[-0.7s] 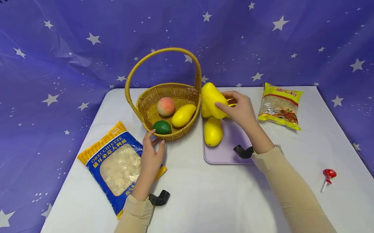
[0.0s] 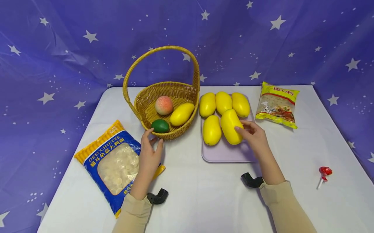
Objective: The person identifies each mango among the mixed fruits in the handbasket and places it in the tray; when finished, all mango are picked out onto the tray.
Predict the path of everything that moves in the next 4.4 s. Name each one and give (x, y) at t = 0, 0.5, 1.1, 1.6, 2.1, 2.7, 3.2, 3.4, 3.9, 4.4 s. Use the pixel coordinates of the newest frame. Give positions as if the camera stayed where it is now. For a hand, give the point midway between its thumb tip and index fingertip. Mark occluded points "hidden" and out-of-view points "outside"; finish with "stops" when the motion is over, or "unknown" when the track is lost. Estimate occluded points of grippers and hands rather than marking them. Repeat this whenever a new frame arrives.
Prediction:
right hand: (238, 123) (238, 129) (235, 129) (236, 127) (231, 115) (186, 100) (178, 105) (177, 109) (177, 110) (172, 107)

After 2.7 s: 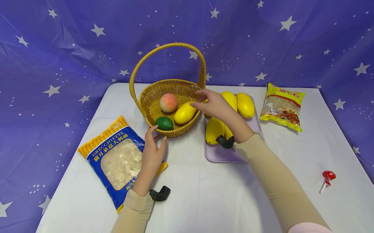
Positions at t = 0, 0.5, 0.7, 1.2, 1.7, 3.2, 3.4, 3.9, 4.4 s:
yellow mango: (186, 113) (185, 115) (185, 115) (184, 114) (182, 114) (213, 107) (236, 108) (259, 129) (253, 133)
right hand: (192, 98) (183, 103) (182, 107) (182, 108) (177, 105) (212, 95) (237, 97) (259, 117) (252, 122)

